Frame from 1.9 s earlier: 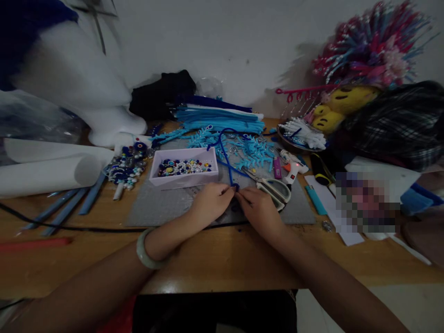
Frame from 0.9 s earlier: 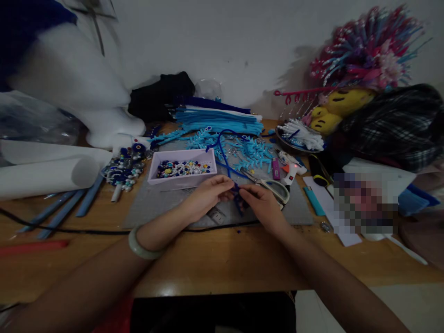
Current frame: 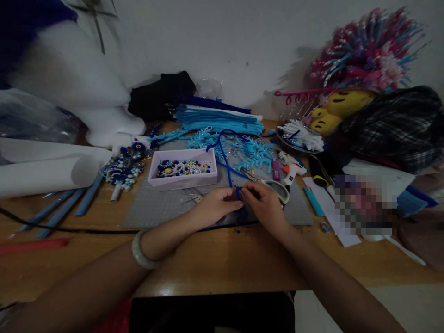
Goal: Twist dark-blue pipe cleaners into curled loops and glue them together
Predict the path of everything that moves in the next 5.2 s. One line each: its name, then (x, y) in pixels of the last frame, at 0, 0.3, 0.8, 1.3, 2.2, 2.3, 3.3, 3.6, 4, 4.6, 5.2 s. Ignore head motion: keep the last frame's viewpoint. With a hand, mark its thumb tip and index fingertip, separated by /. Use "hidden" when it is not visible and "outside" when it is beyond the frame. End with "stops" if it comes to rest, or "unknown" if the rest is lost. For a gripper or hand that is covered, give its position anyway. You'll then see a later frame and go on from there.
dark-blue pipe cleaner with curled loops: (240, 197) (237, 195) (233, 191) (237, 190) (239, 191) (239, 192) (242, 186) (239, 186) (239, 190) (233, 187) (236, 191)
left hand: (244, 205)/(245, 204) (242, 206)/(245, 204) (241, 195)/(240, 198) (237, 188)/(236, 188) (235, 191)/(233, 190) (238, 193)/(233, 192) (238, 186)/(232, 185) (239, 190)/(236, 185) (239, 194)/(238, 189) (242, 193)/(238, 196) (243, 201)/(239, 200)

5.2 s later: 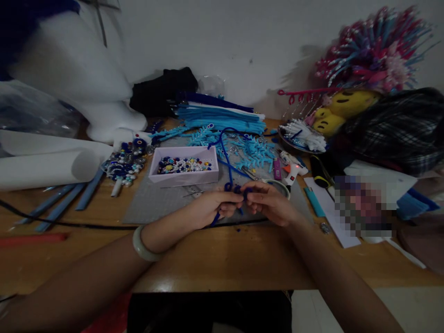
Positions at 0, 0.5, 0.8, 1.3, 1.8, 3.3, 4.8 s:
left hand: (244, 200)/(240, 199) (241, 195)/(236, 199) (244, 197)/(239, 199) (241, 194)/(239, 200) (243, 193)/(242, 195) (240, 188)/(238, 188) (235, 194)/(235, 196)
right hand: (248, 197)/(242, 190) (239, 190)/(244, 198) (245, 192)/(242, 192) (239, 188)/(244, 196) (242, 187)/(242, 191) (240, 188)/(240, 189) (238, 195)/(238, 200)

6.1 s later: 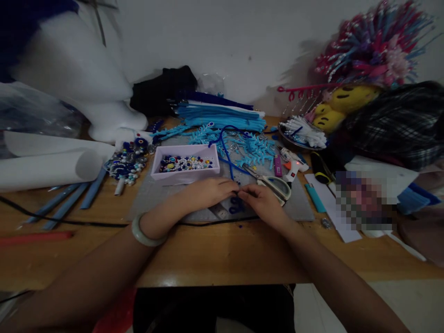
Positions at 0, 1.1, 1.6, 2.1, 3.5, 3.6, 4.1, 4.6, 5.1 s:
dark-blue pipe cleaner with curled loops: (236, 201) (237, 178) (234, 178) (230, 179) (240, 188) (240, 185) (240, 188) (237, 201) (239, 192)
left hand: (233, 194)/(237, 194) (243, 183)/(237, 183) (242, 181)/(238, 182) (240, 181)/(237, 186) (241, 191)/(240, 195) (241, 189)/(241, 192) (241, 187)/(240, 192) (244, 192)/(242, 198) (242, 187)/(238, 193)
right hand: (238, 193)/(238, 200) (244, 179)/(244, 185) (241, 182)/(243, 184) (243, 188)/(244, 193) (249, 185)/(246, 184) (250, 184)/(246, 184) (248, 188)/(242, 187) (244, 184)/(239, 183) (243, 186)/(232, 183)

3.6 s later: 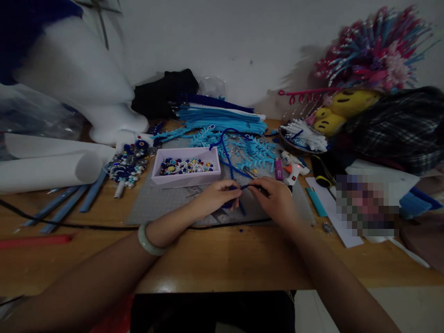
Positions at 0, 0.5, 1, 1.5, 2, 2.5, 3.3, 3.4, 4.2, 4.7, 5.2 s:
dark-blue pipe cleaner with curled loops: (241, 189) (241, 191) (238, 204) (240, 196) (242, 198) (244, 199) (242, 203) (241, 204) (243, 204) (241, 202) (243, 211)
left hand: (242, 192)/(242, 196) (242, 191)/(241, 196) (244, 195)/(243, 202) (243, 190)/(239, 197) (242, 190)/(240, 191) (243, 189)/(240, 190) (240, 186)/(240, 188) (239, 185)/(239, 188) (241, 186)/(240, 189) (237, 193)/(235, 205) (242, 204)/(237, 211)
right hand: (251, 188)/(247, 187) (249, 192)/(243, 190) (245, 187)/(240, 186) (244, 190)/(233, 186) (241, 192)/(237, 185) (240, 192)/(242, 199) (238, 194)/(239, 200) (238, 194)/(239, 199) (238, 194)/(240, 198) (238, 201)/(244, 205) (237, 209)/(239, 213)

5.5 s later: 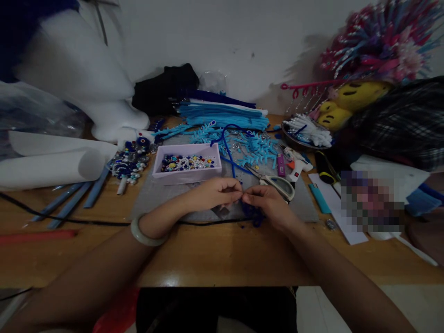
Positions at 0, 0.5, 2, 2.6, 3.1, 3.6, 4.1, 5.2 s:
dark-blue pipe cleaner with curled loops: (250, 210) (253, 203) (249, 190) (248, 187) (249, 186) (247, 185) (248, 188) (248, 197)
left hand: (244, 196)/(239, 201) (245, 194)/(242, 203) (247, 191)/(244, 199) (242, 190)/(238, 198) (243, 186)/(241, 195) (244, 189)/(241, 195) (245, 194)/(243, 203) (246, 196)/(243, 201)
right hand: (240, 198)/(243, 204) (245, 193)/(248, 199) (247, 184)/(247, 189) (245, 193)/(242, 186) (247, 188)/(245, 187) (248, 188)/(249, 185) (249, 186)/(246, 185) (246, 192)/(247, 196)

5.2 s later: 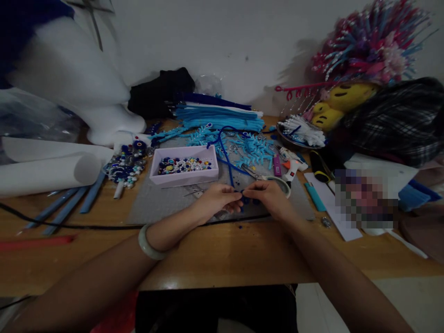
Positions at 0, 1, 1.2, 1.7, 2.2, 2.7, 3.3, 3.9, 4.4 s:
dark-blue pipe cleaner with curled loops: (245, 197) (245, 181) (239, 183) (231, 176) (232, 181) (231, 180) (233, 186) (231, 185) (230, 184)
left hand: (243, 196)/(240, 201) (244, 191)/(240, 193) (245, 195)/(241, 192) (239, 183)/(233, 181) (240, 187)/(234, 185) (240, 183)/(239, 183) (244, 191)/(242, 192) (242, 189)/(241, 188) (238, 188)/(239, 187)
right hand: (243, 193)/(244, 196) (242, 189)/(241, 182) (242, 189)/(238, 190) (242, 183)/(246, 191) (243, 186)/(243, 186) (246, 182)/(245, 185) (244, 183)/(244, 182) (243, 184)/(241, 180) (239, 191)/(242, 187)

